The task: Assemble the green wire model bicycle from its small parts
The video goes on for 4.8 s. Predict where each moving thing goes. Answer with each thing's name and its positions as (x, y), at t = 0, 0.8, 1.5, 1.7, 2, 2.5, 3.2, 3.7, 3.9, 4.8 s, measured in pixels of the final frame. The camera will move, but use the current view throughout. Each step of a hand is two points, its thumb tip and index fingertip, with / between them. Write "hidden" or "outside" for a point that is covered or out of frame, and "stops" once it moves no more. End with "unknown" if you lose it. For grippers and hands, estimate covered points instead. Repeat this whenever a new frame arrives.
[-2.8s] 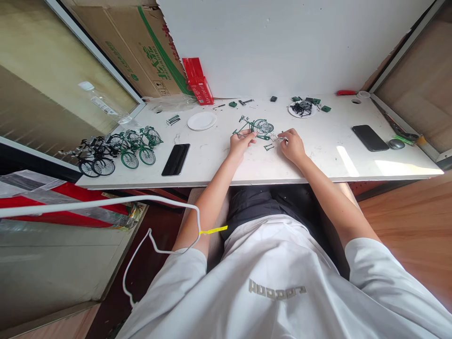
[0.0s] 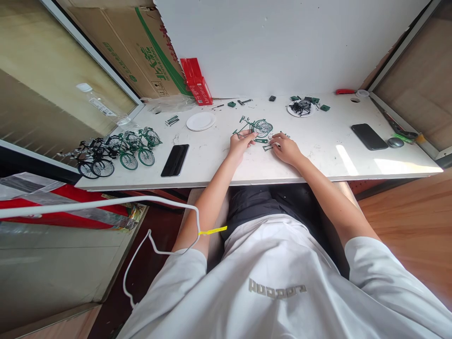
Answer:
left hand: (258, 133)/(255, 133) (259, 133)/(254, 133) (258, 133)/(255, 133) (258, 133)/(255, 133) (259, 134)/(256, 133) (261, 136)/(258, 135) (265, 139)/(261, 137) (265, 142)/(262, 137) (266, 142)/(261, 137) (264, 137)/(260, 139)
right hand: (274, 145)/(269, 144) (277, 140)/(274, 137) (271, 136)/(271, 138) (269, 138)/(271, 139) (267, 142)/(269, 142) (268, 141)/(269, 141) (272, 137)/(274, 138) stops

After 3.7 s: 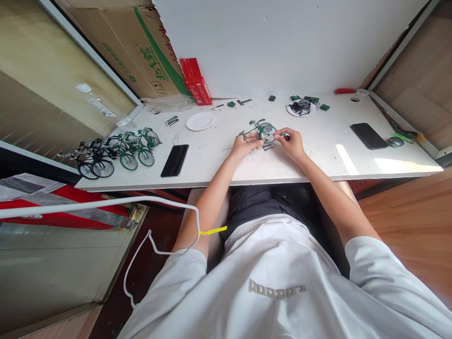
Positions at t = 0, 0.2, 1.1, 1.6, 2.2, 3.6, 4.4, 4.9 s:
right hand: (273, 135)/(274, 137) (272, 135)/(274, 137) (271, 135)/(274, 137) (267, 144)/(267, 143) (267, 143)/(268, 140) (268, 146)/(271, 137) (268, 141)/(275, 129) (267, 141)/(272, 134)

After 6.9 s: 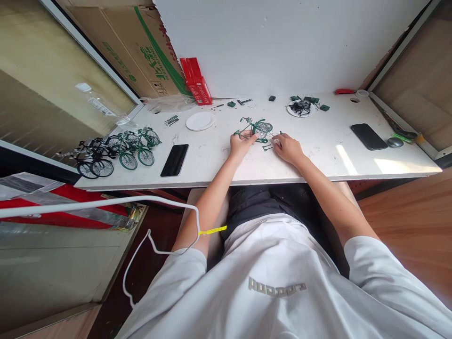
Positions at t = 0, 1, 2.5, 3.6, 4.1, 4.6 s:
right hand: (276, 145)/(273, 140) (270, 139)/(264, 138) unknown

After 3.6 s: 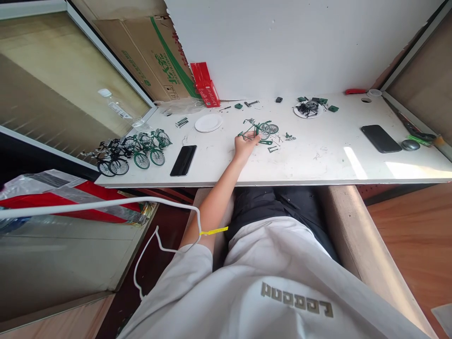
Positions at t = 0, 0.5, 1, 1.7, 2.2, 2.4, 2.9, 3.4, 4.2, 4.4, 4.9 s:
left hand: (263, 134)/(259, 135) (264, 133)/(259, 134) (262, 132)/(257, 133) (263, 133)/(258, 134) (264, 134)/(259, 135) (267, 135)/(261, 136) (273, 141)/(268, 140) stops

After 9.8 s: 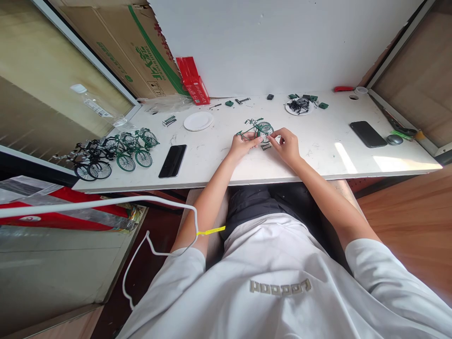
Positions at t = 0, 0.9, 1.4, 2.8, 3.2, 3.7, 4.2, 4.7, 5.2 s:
right hand: (268, 137)/(271, 139) (267, 137)/(269, 139) (269, 137)/(270, 139) (272, 134)/(271, 136) (271, 134)/(270, 137) (273, 134)/(273, 137) stops

